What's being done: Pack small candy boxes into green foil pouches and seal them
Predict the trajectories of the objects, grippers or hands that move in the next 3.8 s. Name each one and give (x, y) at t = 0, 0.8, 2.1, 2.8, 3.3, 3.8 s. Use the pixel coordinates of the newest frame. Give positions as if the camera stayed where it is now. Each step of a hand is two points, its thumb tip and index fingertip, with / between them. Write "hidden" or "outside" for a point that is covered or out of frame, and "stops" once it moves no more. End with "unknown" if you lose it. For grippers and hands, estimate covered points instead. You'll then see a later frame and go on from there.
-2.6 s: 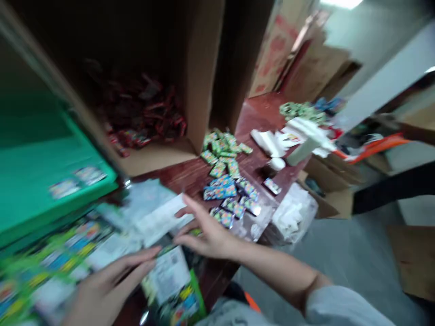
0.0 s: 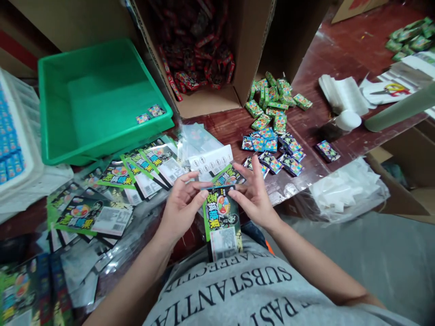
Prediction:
green and black foil pouch: (222, 224) (225, 230) (183, 246) outside outside hidden
green and black foil pouch: (93, 216) (93, 216) (93, 216) (74, 230) (171, 227) (205, 217)
left hand: (208, 193)/(205, 181) (217, 203)/(220, 196) (193, 240)/(168, 205) (31, 272)/(48, 259) (168, 215)/(173, 218) (220, 223)/(217, 197)
right hand: (233, 194)/(252, 158) (238, 195)/(243, 157) (188, 200)/(188, 192) (111, 244)/(89, 250) (161, 202)/(150, 188) (222, 201)/(226, 195)

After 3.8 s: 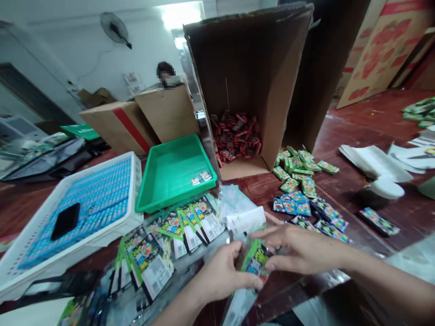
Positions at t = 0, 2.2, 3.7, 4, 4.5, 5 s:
green and black foil pouch: (248, 279) (244, 259) (237, 266) (240, 270) (240, 269) (247, 270)
blue candy box: hidden (291, 258) (288, 280) (280, 281) (285, 267) (284, 275)
purple candy box: (196, 181) (226, 182) (310, 285) (293, 284) (304, 276) (294, 280)
left hand: (264, 288)/(258, 258) (228, 187)/(224, 178) (245, 286)/(254, 248) (255, 290)/(258, 254) (256, 291)/(258, 251) (262, 294)/(264, 254)
right hand: (265, 262)/(268, 256) (293, 279)/(292, 240) (308, 314)/(285, 263) (289, 302)/(272, 264) (296, 293)/(280, 255) (298, 317)/(280, 255)

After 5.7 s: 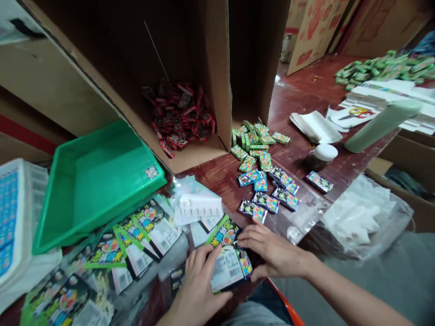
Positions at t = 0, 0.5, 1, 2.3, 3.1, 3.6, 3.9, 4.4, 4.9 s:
green and black foil pouch: (216, 271) (221, 256) (219, 302) (219, 302) (219, 302) (219, 302) (218, 294) (217, 277) (216, 269)
red candy box: hidden hidden hidden (250, 238) (254, 246) (254, 245) (268, 293) (246, 264) hidden
green candy box: (239, 153) (239, 153) (236, 145) (280, 238) (270, 249) (270, 247) (285, 285) (254, 258) (248, 254)
left hand: (220, 294)/(224, 250) (206, 223)/(208, 205) (188, 143)/(175, 130) (263, 248)/(248, 224) (257, 260)/(251, 227) (260, 276)/(251, 220) (231, 320)/(230, 265) (233, 292)/(225, 251) (229, 279)/(220, 242)
right hand: (253, 289)/(236, 250) (245, 220)/(239, 197) (236, 155)/(236, 142) (274, 262)/(266, 219) (264, 279)/(259, 219) (265, 269)/(256, 221) (291, 316)/(259, 269) (264, 286)/(243, 241) (260, 276)/(239, 241)

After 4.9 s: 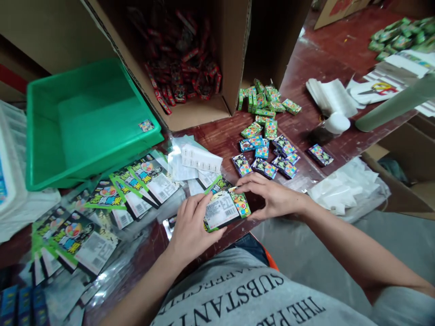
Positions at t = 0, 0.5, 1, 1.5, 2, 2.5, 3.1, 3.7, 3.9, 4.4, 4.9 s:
green and black foil pouch: (209, 214) (207, 218) (198, 225) (197, 222) (199, 223) (196, 219) (194, 211) (194, 211) (194, 211) (199, 218) (199, 226)
white sticker sheet: (201, 159) (201, 159) (201, 159) (201, 159) (201, 159) (201, 159) (193, 165) (197, 168) (191, 165) (181, 161) (186, 162)
left hand: (219, 223)/(214, 194) (201, 205)/(194, 188) (192, 213)/(191, 198) (188, 198)/(189, 191) (193, 195)/(195, 195) (189, 201)/(190, 200) (174, 168)/(170, 159) (176, 160)/(176, 155) (168, 161)/(164, 154) (193, 192)/(197, 193) (196, 198)/(200, 199)
right hand: (249, 221)/(234, 193) (216, 195)/(209, 181) (204, 205)/(200, 190) (209, 198)/(205, 189) (205, 194)/(207, 194) (203, 193)/(203, 197) (179, 157)/(184, 159) (180, 157)/(183, 156) (182, 149)/(184, 150) (204, 181)/(192, 161) (207, 195)/(190, 170)

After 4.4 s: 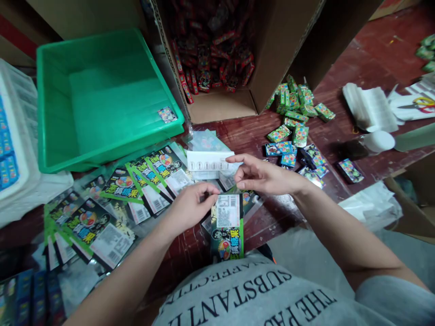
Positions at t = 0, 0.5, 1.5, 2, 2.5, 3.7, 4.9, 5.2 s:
green and black foil pouch: (227, 226) (233, 240) (258, 248) (248, 250) (247, 250) (258, 256) outside outside
left hand: (219, 196)/(222, 197) (225, 205)/(227, 205) (226, 227)/(216, 214) (232, 217)/(231, 200) (230, 194)/(226, 204) (240, 225)/(243, 216) (135, 317)/(44, 313) outside
right hand: (239, 190)/(225, 165) (237, 203)/(224, 175) (262, 212)/(275, 178) (256, 215)/(266, 173) (257, 219)/(276, 178) (264, 218)/(266, 172) (90, 260)/(97, 247) (119, 281)/(75, 268)

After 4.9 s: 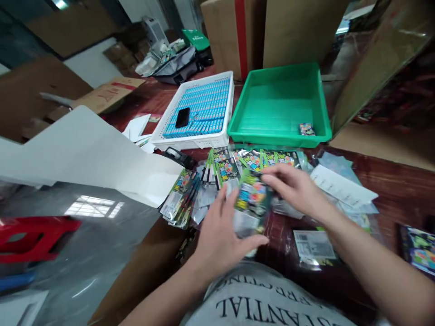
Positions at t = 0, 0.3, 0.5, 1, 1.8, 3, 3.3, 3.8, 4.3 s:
green and black foil pouch: (250, 208) (181, 191) (183, 186) (183, 188) hidden hidden hidden hidden hidden
green and black foil pouch: (227, 169) (227, 169) (232, 180) (236, 192) (345, 262) (402, 259) (402, 259) (402, 259) (384, 238)
purple candy box: (418, 249) (418, 249) (418, 249) (418, 249) (418, 249) (418, 249) (418, 249) (397, 224) hidden
blue candy box: outside outside outside outside outside outside outside (433, 215) (388, 220)
left hand: (258, 231)/(237, 188) (186, 195)/(171, 177) (196, 188)/(185, 174) (233, 188)/(234, 187) (356, 275)/(364, 253) (327, 221)/(336, 197) (418, 242)/(430, 210) (412, 246)/(429, 191) (354, 222)/(347, 199)
right hand: (261, 181)/(258, 178) (230, 206)/(222, 181) (242, 202)/(235, 195) (253, 236)/(244, 232) (406, 286)/(396, 281) outside outside outside/(418, 193) (412, 203)/(416, 184)

